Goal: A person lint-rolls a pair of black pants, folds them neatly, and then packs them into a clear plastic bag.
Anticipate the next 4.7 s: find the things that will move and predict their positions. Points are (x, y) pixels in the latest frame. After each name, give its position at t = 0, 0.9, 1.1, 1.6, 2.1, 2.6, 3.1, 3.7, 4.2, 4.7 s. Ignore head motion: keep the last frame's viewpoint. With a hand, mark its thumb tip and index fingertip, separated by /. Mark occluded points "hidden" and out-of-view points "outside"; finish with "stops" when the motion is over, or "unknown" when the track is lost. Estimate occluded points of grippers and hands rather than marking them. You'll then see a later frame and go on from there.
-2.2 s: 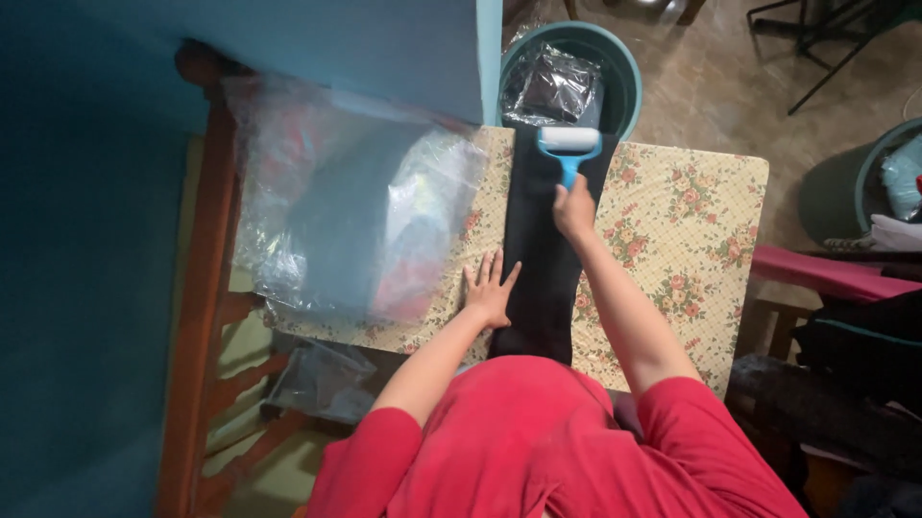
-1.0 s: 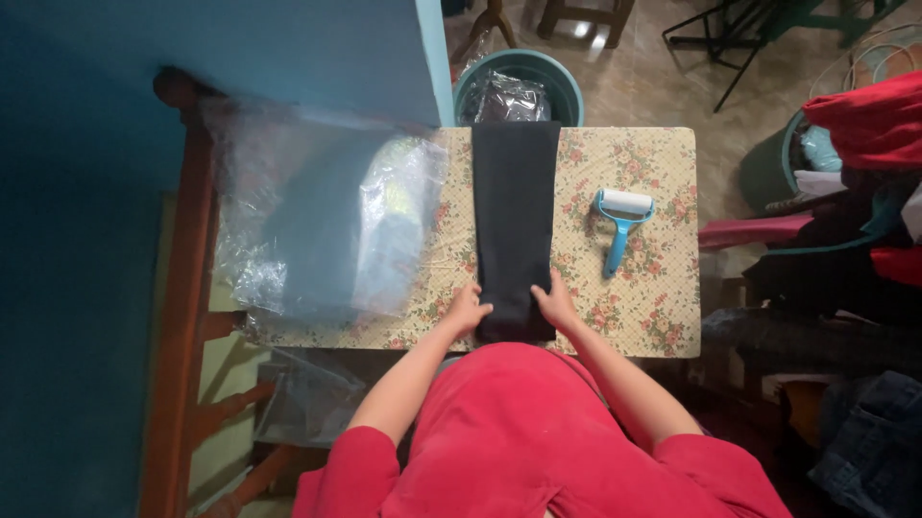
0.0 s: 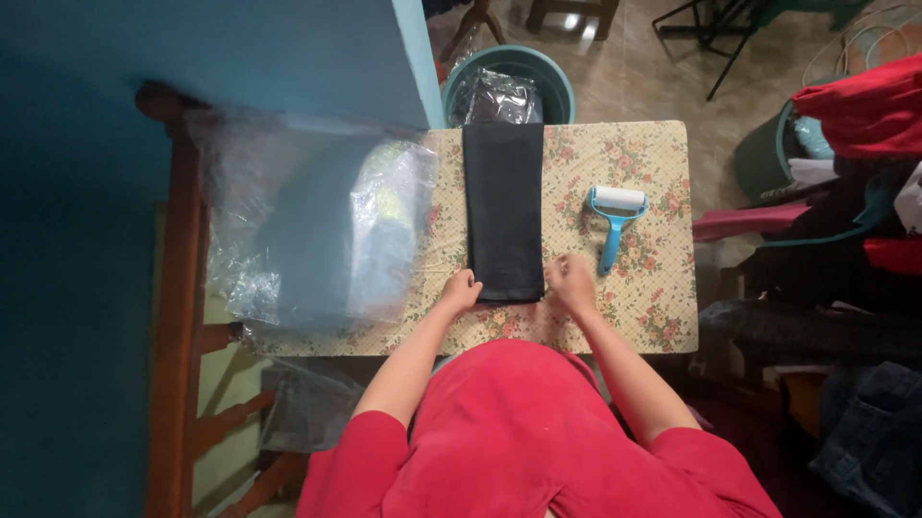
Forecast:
blue lint roller: (615, 217) (519, 235) (534, 155) (491, 261) (503, 130) (615, 230) stops
black pants: (504, 213) (506, 206) (506, 206) (506, 206) (506, 206) (504, 210) (505, 220) (499, 270) (505, 241) (506, 212)
left hand: (481, 283)/(473, 287) (479, 282)/(454, 249) (479, 281)/(449, 240) (479, 284)/(444, 235) (482, 302)/(489, 256) (488, 275)/(489, 269) (484, 298)/(487, 290) (468, 353)/(499, 346) (523, 302)/(528, 296) (483, 274)/(476, 270)
right hand: (550, 264)/(559, 260) (518, 263)/(524, 260) (527, 180)/(538, 180) (495, 295)/(500, 286) (505, 161)/(512, 155) (607, 263)/(624, 248) (532, 251)/(538, 208) (526, 372)/(526, 367) (565, 356)/(556, 328) (527, 267)/(529, 258)

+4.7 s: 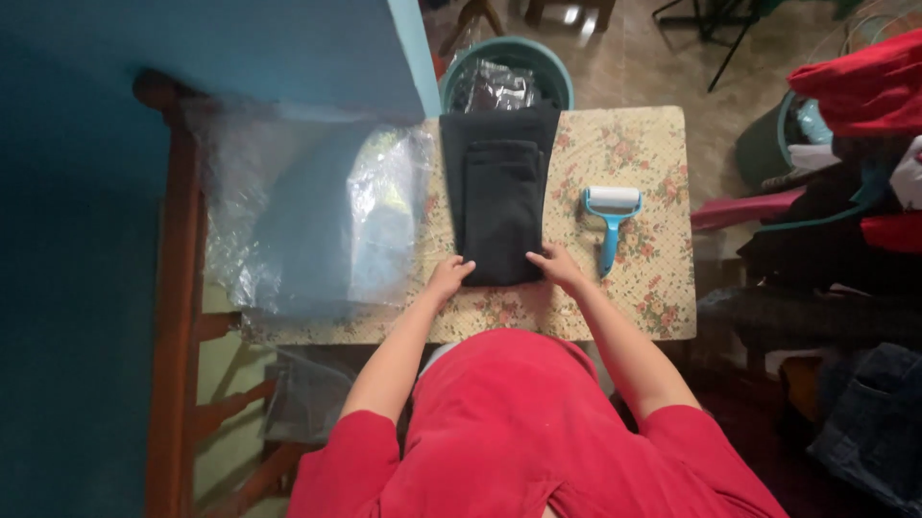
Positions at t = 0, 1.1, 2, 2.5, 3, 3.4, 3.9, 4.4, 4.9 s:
blue lint roller: (612, 217) (612, 217) (612, 217) (606, 204) (491, 210) (498, 181) (505, 199) (583, 185) (617, 226)
left hand: (478, 260)/(471, 257) (471, 240)/(457, 237) (471, 242)/(471, 250) (482, 300)/(493, 264) (479, 306)/(493, 268) (479, 303)/(495, 269) (485, 308)/(493, 266) (478, 296)/(487, 270) (481, 265)/(480, 259)
right hand: (522, 251)/(524, 243) (528, 237)/(541, 204) (541, 240)/(554, 232) (591, 234)/(596, 234) (497, 241)/(503, 238) (497, 213)/(507, 208) (506, 233)/(510, 229) (574, 217)/(581, 211) (545, 272)/(567, 229)

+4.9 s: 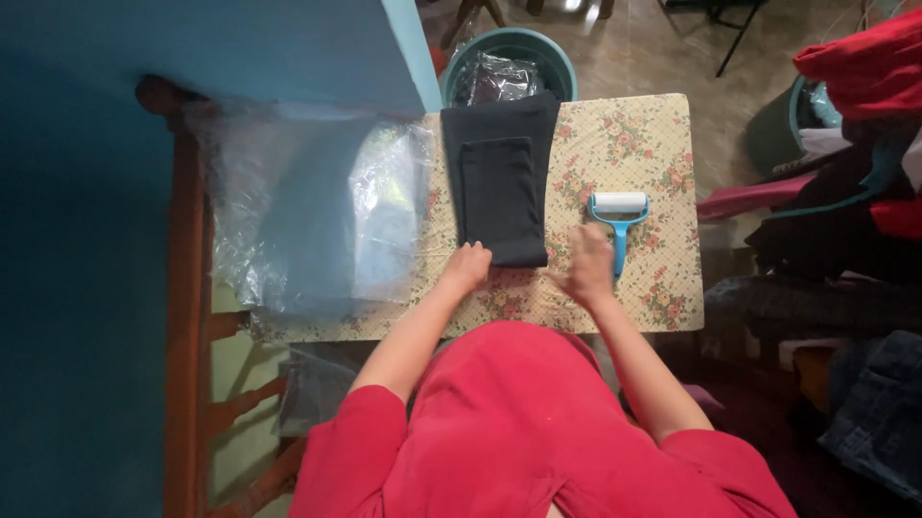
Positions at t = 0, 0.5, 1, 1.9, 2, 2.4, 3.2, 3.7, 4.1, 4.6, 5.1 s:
blue lint roller: (619, 222) (619, 222) (619, 222) (619, 222) (619, 222) (619, 222) (615, 216) (507, 233) (484, 176) (503, 217) (587, 193)
black pants: (500, 181) (500, 200) (496, 204) (498, 164) stops
left hand: (483, 264)/(482, 258) (485, 304)/(482, 305) (492, 263)/(497, 261) (469, 233)/(463, 232) (473, 239)/(469, 235) (464, 237)/(453, 229) (487, 284)/(479, 239) (504, 305)/(501, 254) (503, 302)/(503, 254) (503, 305)/(503, 254) (495, 294)/(502, 252)
right hand: (546, 271)/(568, 227) (530, 294)/(521, 292) (524, 338)/(531, 334) (518, 227)/(536, 187) (517, 235)/(534, 197) (526, 231)/(524, 200) (595, 249)/(620, 223) (507, 269)/(515, 260) (485, 205)/(496, 195) (510, 246)/(514, 237) (587, 228)/(594, 224)

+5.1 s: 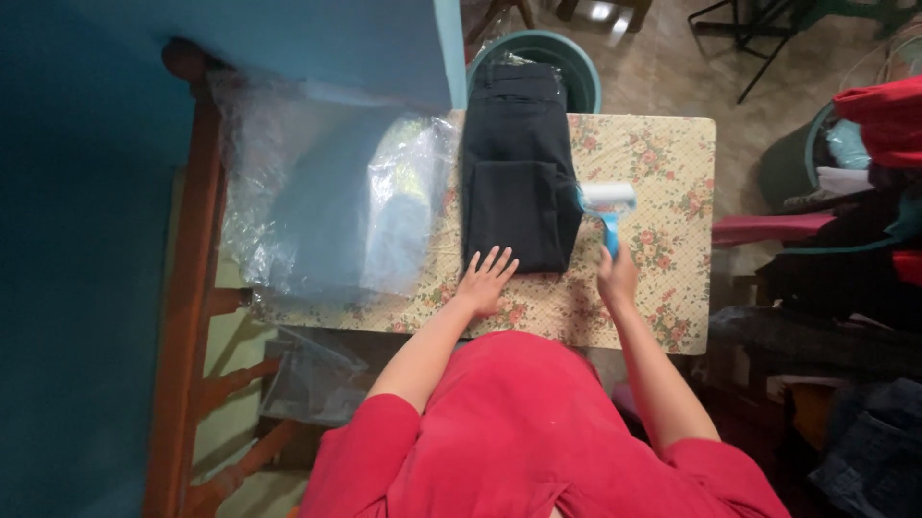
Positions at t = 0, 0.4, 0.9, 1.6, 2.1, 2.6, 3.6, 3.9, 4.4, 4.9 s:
blue lint roller: (608, 211) (626, 258) (629, 259) (629, 259) (629, 259) (629, 259) (630, 263) (622, 243) (500, 235) (523, 194)
black pants: (517, 173) (517, 173) (520, 177) (513, 246) (522, 215) stops
left hand: (505, 302)/(516, 261) (479, 276)/(490, 234) (488, 261)/(496, 255) (480, 248)/(485, 268) (483, 234)/(470, 242) (499, 244)/(501, 210) (469, 276)/(474, 250) (466, 268)/(458, 265) (494, 301)/(504, 266) (504, 306)/(510, 257)
right hand: (604, 246)/(611, 243) (605, 287)/(629, 278) (540, 271)/(529, 235) (518, 326)/(537, 306) (513, 239)/(529, 197) (506, 232)/(514, 197) (616, 277)/(645, 283) (610, 266)/(616, 272) (504, 261)/(507, 252) (527, 222)/(531, 220)

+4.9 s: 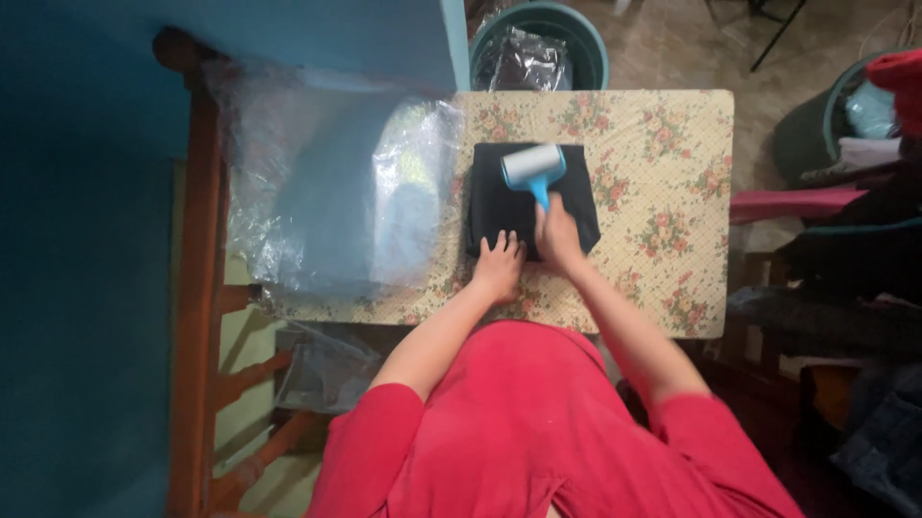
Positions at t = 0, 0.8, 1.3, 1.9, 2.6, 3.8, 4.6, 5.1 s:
blue lint roller: (536, 178) (567, 159) (550, 194) (655, 203) (662, 222) (662, 222) (656, 218) (544, 218)
left hand: (518, 294)/(523, 243) (520, 277)/(538, 240) (522, 281)/(538, 242) (502, 243)/(515, 220) (519, 244)/(523, 227) (514, 251)/(506, 210) (515, 269)/(524, 224) (516, 286)/(523, 247)
right hand: (540, 208)/(544, 205) (571, 183)/(580, 185) (553, 220)/(559, 212) (652, 226)/(656, 225) (562, 239)/(550, 250) (548, 228)/(561, 194) (641, 237)/(654, 227) (543, 243)/(555, 223)

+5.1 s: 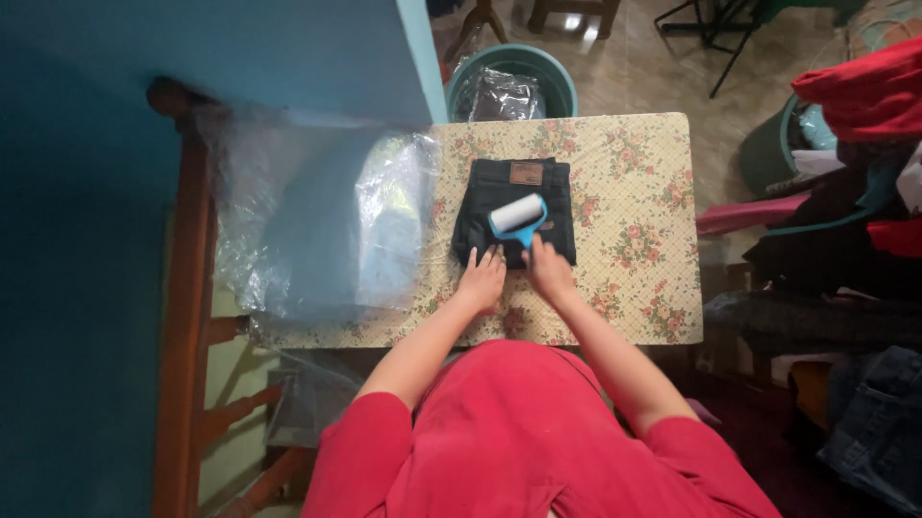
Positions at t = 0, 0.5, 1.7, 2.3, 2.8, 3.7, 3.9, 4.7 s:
blue lint roller: (521, 229) (537, 237) (607, 231) (603, 238) stops
clear plastic bag: hidden hidden hidden (334, 217) (327, 220) (320, 229) (318, 236) (467, 263)
left hand: (500, 297)/(504, 258) (510, 293)/(507, 259) (455, 303)/(452, 294) (358, 305)/(340, 292) (362, 304)/(348, 292) (327, 319)/(289, 326) (322, 304)/(293, 315) (424, 262)/(430, 251)
right hand: (523, 254)/(534, 234) (535, 270)/(545, 246) (578, 242)/(593, 217) (366, 291)/(347, 255) (378, 305)/(361, 266) (384, 264)/(358, 240) (367, 274)/(341, 246) (494, 249)/(500, 238)

